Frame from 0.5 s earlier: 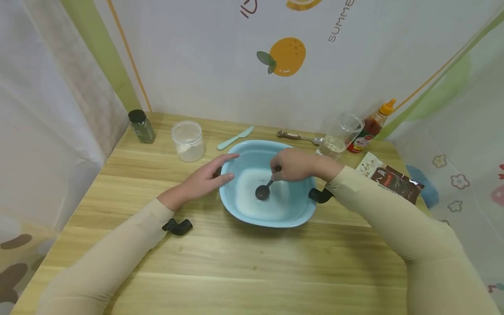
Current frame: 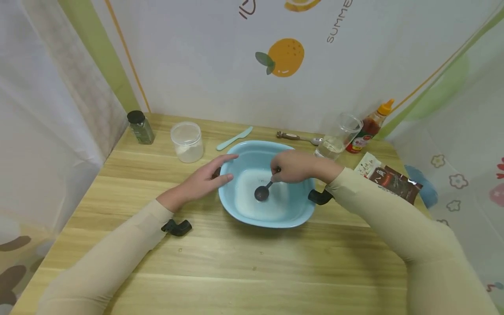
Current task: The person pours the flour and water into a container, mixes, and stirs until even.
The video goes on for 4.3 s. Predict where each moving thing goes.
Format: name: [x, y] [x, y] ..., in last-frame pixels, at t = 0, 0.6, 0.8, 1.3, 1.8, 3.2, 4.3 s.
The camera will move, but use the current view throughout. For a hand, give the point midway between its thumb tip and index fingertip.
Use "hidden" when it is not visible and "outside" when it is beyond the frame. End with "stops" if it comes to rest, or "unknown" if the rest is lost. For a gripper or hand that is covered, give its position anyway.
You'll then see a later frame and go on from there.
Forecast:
dark round-bowled spoon: [268, 186] [271, 193] [264, 182] [256, 191] [278, 172] [283, 167] [325, 169]
right hand: [274, 184] [276, 183] [273, 178] [263, 184] [284, 169] [292, 171] [336, 174]

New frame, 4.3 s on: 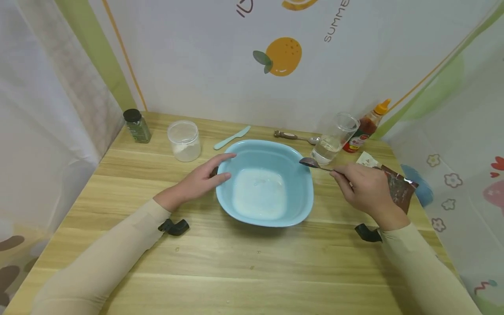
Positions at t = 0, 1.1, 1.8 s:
dark round-bowled spoon: [322, 168] [330, 183] [326, 188]
right hand: [334, 173] [335, 189] [326, 197]

